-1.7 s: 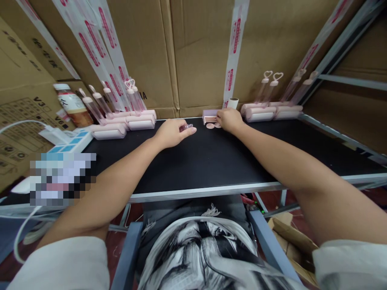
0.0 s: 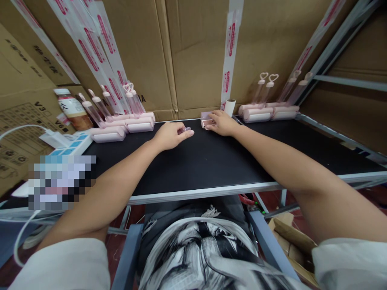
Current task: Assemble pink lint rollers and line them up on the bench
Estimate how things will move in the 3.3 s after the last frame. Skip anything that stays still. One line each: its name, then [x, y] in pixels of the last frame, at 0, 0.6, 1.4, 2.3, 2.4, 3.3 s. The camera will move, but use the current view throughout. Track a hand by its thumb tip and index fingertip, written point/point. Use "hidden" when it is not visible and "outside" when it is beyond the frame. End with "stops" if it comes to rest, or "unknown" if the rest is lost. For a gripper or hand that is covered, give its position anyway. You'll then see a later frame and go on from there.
clear purple handle tube: [185, 130] [188, 126] [193, 127] [223, 107] [223, 108] [237, 111]
left hand: [193, 132]/[181, 137] [183, 138]/[188, 130] [190, 131]/[188, 127] [199, 122]/[206, 119] [204, 115]/[208, 109] [229, 115]/[227, 112]
right hand: [207, 127]/[207, 116] [203, 120]/[202, 117] [196, 129]/[197, 131] [217, 112]/[223, 112] [217, 115]/[221, 114] [235, 110]/[238, 109]

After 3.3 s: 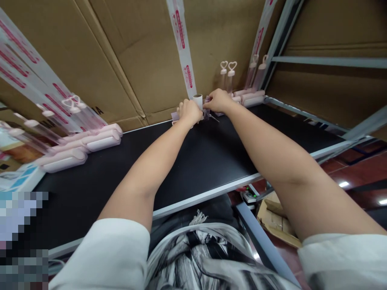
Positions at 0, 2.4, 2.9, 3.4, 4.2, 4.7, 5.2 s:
clear purple handle tube: [207, 107] hidden [199, 111] stops
pink lint roller frame: [62, 156] [81, 147] [140, 112] [120, 114] [147, 123] [170, 118] [170, 121]
clear purple roller cover: [64, 164] [81, 158] [129, 119] [145, 124] [134, 130] [118, 139] [118, 139]
white adhesive roll: hidden hidden [140, 117] [117, 121] [144, 129] [172, 117] [173, 117]
clear purple handle tube: [35, 143] [50, 121] [98, 111] [77, 115] [117, 125] [153, 129] [157, 131]
pink heart-loop cap: [11, 130] [29, 99] [60, 108] [42, 115] [90, 125] [132, 134] hidden
left hand: [199, 113]/[198, 110] [63, 122]/[50, 132] [93, 94]/[118, 116] [81, 106]/[99, 123] [107, 112]/[134, 127] [134, 133]/[138, 133] [141, 142]/[147, 139]
right hand: [205, 107]/[208, 106] [178, 96]/[182, 98] [129, 131]/[133, 109] [154, 126]/[148, 116] [129, 140]/[136, 130] [162, 124]/[165, 120] [163, 127]/[164, 121]

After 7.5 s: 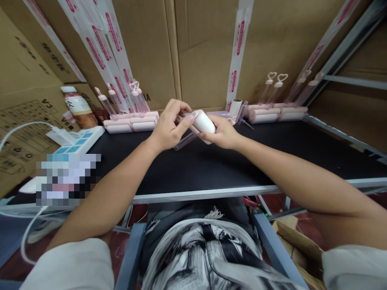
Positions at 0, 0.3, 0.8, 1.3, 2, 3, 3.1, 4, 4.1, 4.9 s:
pink lint roller frame: [197, 131] [192, 141] [190, 140] [188, 143] [186, 144] [188, 152] stops
white adhesive roll: [204, 123] [199, 136] [197, 133] [194, 132] [193, 129] [200, 130] [201, 131] [200, 136] [201, 136] [202, 127]
clear purple handle tube: [184, 142] [182, 145] [178, 150] [174, 155] [177, 161] [184, 170] stops
round pink end cap: [195, 115] hidden hidden hidden hidden [189, 130] [189, 130] [187, 135] [186, 135] [185, 143]
left hand: [192, 117]/[189, 114] [201, 124]/[187, 126] [194, 122]/[179, 121] [197, 118]/[177, 120] [191, 112]/[185, 124] [183, 136]/[186, 127] [187, 134]/[188, 121] [187, 141]/[189, 133] [186, 140]/[189, 131] [184, 139]/[185, 132]
right hand: [198, 135]/[203, 128] [189, 146]/[192, 136] [188, 144]/[190, 131] [185, 142]/[188, 133] [187, 138]/[193, 137] [198, 141]/[195, 132] [199, 142]/[195, 132] [200, 144]/[194, 131] [202, 143]/[194, 131] [202, 136]/[199, 125]

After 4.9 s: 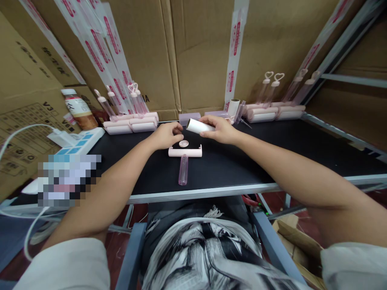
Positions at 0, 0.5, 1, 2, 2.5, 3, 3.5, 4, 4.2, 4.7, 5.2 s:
pink lint roller frame: [185, 151] [185, 151] [185, 151] [185, 151] [185, 151] [189, 143] [194, 124] [200, 116] [198, 121] [149, 74] [192, 124]
white adhesive roll: [200, 126] [189, 122] [186, 117] [171, 115] [173, 116] [171, 113] stops
clear purple handle tube: [183, 170] [183, 170] [183, 170] [183, 170] [183, 170] [186, 167] [208, 125] [214, 119] [214, 119] [242, 82] [205, 148]
round pink end cap: hidden [203, 128] [204, 122] [199, 140] [199, 139] [202, 139] [202, 139] [202, 139] [202, 139] [202, 139] [198, 139]
left hand: [182, 139]/[183, 133] [182, 118]/[177, 116] [178, 111]/[169, 111] [171, 111]/[168, 110] [176, 111]/[175, 107] [189, 145]/[180, 149] [202, 129]/[198, 128] [210, 118]/[208, 120] [209, 126]/[206, 126] [171, 100]/[179, 103] [190, 122]/[188, 121]
right hand: [200, 136]/[197, 125] [204, 128]/[197, 121] [203, 123]/[201, 115] [199, 142]/[194, 143] [199, 139]/[192, 138] [200, 123]/[204, 127] [203, 135]/[202, 133] [210, 127]/[204, 125] [211, 129]/[205, 127] [237, 93]/[238, 100] [207, 151]/[201, 152]

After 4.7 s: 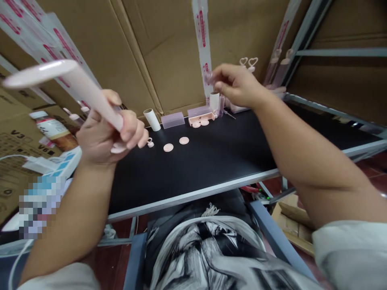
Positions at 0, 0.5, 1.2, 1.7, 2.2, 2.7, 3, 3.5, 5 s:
pink lint roller frame: [88, 93] [176, 127] stops
clear purple handle tube: [209, 79] [190, 149] [186, 141] [186, 141] [187, 134] [186, 139] [182, 117] [159, 121] [158, 123]
pink heart-loop cap: [150, 143] hidden hidden hidden hidden [151, 141] [151, 142] [152, 132] [153, 132]
round pink end cap: [168, 147] [168, 147] [169, 140] [170, 136] stops
left hand: [124, 115]/[142, 113] [173, 125]/[172, 124] [172, 152]/[171, 151] [182, 146]/[177, 135] [172, 144]/[167, 132] [155, 145]/[157, 135] [151, 145]/[154, 139] [155, 136]/[155, 125] [156, 135]/[153, 122]
right hand: [207, 91]/[212, 97] [192, 152]/[186, 155] [187, 149]/[179, 147] [188, 145]/[178, 143] [191, 137]/[181, 134] [189, 143]/[179, 138] [169, 126]/[179, 127] [155, 126]/[159, 122] [156, 128]/[163, 126]

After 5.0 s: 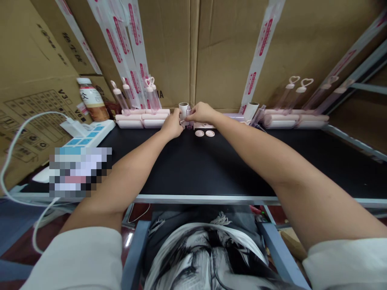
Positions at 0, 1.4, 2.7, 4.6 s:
pink lint roller with heart handle: [155, 118] [155, 117] [156, 118] [171, 88]
clear purple roller cover: [155, 124] [158, 124] [158, 124] [201, 137]
left hand: [182, 127]/[183, 114] [154, 114]/[152, 111] [155, 115]/[152, 110] [171, 82]/[171, 92]
right hand: [186, 120]/[193, 120] [211, 142]/[209, 129] [194, 151]/[192, 136] [205, 140]/[202, 130]

